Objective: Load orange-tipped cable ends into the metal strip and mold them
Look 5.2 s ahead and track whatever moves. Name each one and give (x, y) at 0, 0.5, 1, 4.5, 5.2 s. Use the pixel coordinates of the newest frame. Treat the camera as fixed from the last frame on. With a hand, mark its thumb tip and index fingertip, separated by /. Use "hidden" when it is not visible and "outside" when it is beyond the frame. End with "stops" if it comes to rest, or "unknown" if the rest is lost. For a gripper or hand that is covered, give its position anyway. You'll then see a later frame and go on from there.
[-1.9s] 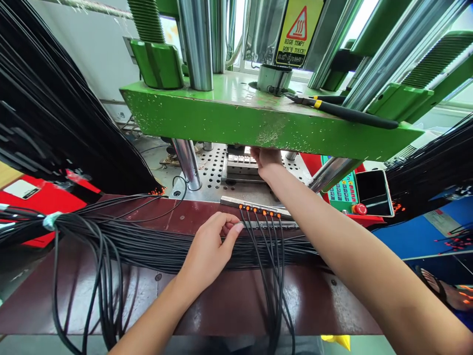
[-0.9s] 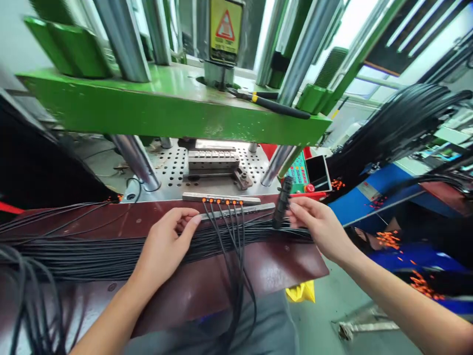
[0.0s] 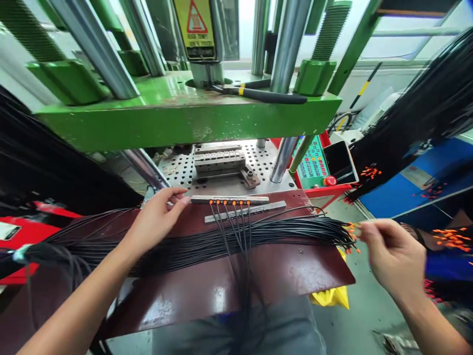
slotted metal strip: (228, 199) (231, 201) (232, 199) (215, 159) (223, 157)
small bunch of orange-tipped black cables: (240, 261) (245, 259) (242, 258) (236, 238) (236, 233)
left hand: (192, 199)/(189, 194) (232, 209)/(226, 215) (231, 202)/(228, 211) (211, 177)/(215, 163) (222, 168)/(220, 159)
right hand: (358, 225)/(357, 229) (255, 201)/(253, 203) (256, 197)/(253, 201) (215, 173)/(214, 163) (221, 172)/(221, 163)

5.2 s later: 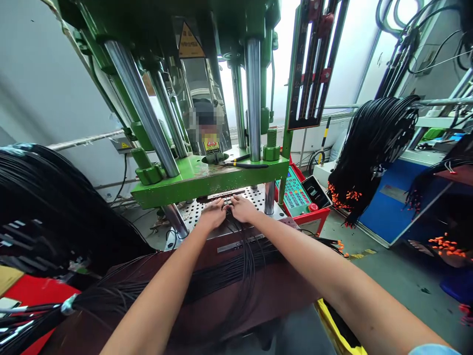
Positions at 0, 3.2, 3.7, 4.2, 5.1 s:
small bunch of orange-tipped black cables: (247, 266) (252, 281) (252, 281) (252, 281) (140, 252)
right hand: (228, 212)/(227, 205) (325, 298)/(323, 295) (323, 297)/(327, 299) (252, 205)/(249, 207) (220, 202)/(221, 209)

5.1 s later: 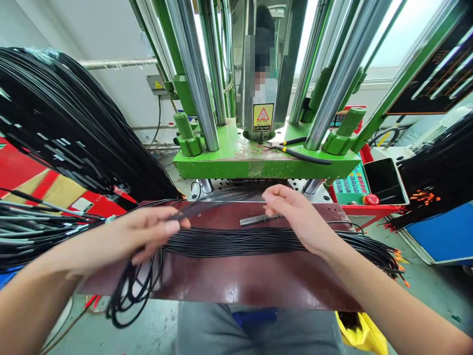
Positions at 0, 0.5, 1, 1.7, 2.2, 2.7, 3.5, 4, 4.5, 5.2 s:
small bunch of orange-tipped black cables: (181, 214) (172, 191) (166, 174) (170, 183) stops
large bundle of orange-tipped black cables: (225, 242) (225, 244) (228, 244) (235, 243) (231, 272) (233, 264) (246, 264) (240, 263) stops
right hand: (265, 195)/(264, 201) (245, 244)/(237, 230) (143, 237)/(133, 216) (284, 257)/(279, 223) (313, 277)/(305, 249) (339, 272)/(325, 252) (296, 275)/(287, 245) (243, 232)/(240, 237) (244, 247)/(249, 250) (266, 252)/(270, 248)

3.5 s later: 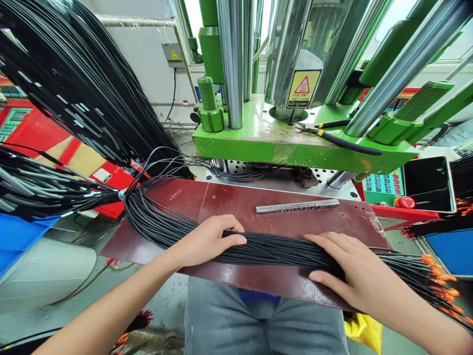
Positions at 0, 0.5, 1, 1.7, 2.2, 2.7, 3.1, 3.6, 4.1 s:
slotted metal strip: (298, 206) (298, 206) (298, 206) (298, 206) (298, 206) (298, 206) (298, 206) (294, 204) (309, 226)
large bundle of orange-tipped black cables: (259, 249) (254, 248) (254, 249) (256, 246) (234, 247) stops
small bunch of orange-tipped black cables: hidden hidden hidden (260, 236) (302, 266) (349, 322) (351, 304) (292, 262) (292, 267)
left hand: (246, 236)/(242, 241) (248, 234)/(248, 235) (246, 232)/(248, 235) (237, 233)/(240, 234) (240, 257)/(237, 252) outside (369, 335)/outside (307, 240)/(311, 250) (318, 257)/(311, 266)
right hand: (312, 268)/(304, 237) (260, 219)/(255, 222) (260, 233)/(263, 237) (283, 241)/(288, 238) (389, 282)/(414, 290) (351, 275)/(342, 277) (417, 247)/(386, 217) (320, 203)/(313, 190) (331, 244)/(337, 250)

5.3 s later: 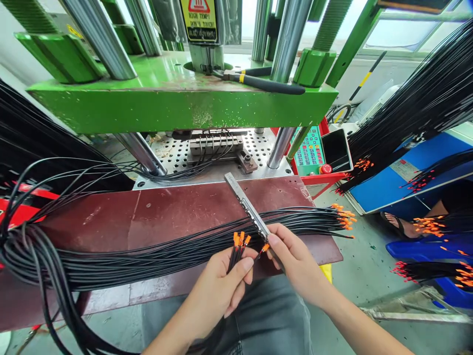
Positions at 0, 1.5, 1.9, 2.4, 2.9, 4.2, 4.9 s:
slotted metal strip: (251, 214) (255, 212) (256, 214) (254, 215) (250, 221) (259, 222) (252, 226)
small bunch of orange-tipped black cables: (233, 268) (235, 260) (238, 269) (237, 266) (237, 267) (217, 255) (229, 262)
left hand: (253, 255)/(253, 258) (257, 250)/(255, 251) (258, 257)/(256, 255) (258, 251)/(258, 255) (251, 246)/(248, 254) (231, 229)/(232, 238) (243, 244)/(245, 242)

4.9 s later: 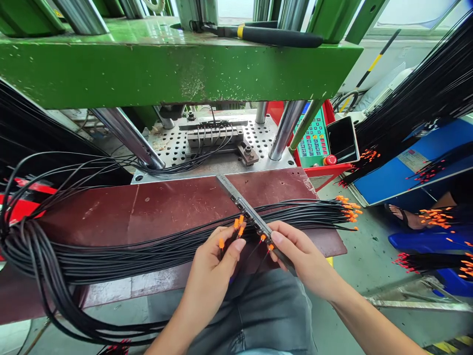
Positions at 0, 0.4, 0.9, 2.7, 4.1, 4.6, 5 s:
slotted metal strip: (253, 217) (250, 217) (251, 217) (256, 220) (256, 219) (256, 220) (250, 227)
small bunch of orange-tipped black cables: (228, 256) (231, 258) (226, 259) (228, 270) (226, 271) (225, 270) (222, 274)
left hand: (243, 237)/(245, 234) (249, 234)/(240, 239) (236, 225)/(233, 230) (221, 215)/(220, 228) (190, 224)/(197, 226) (205, 227)/(208, 209) (220, 222)/(217, 220)

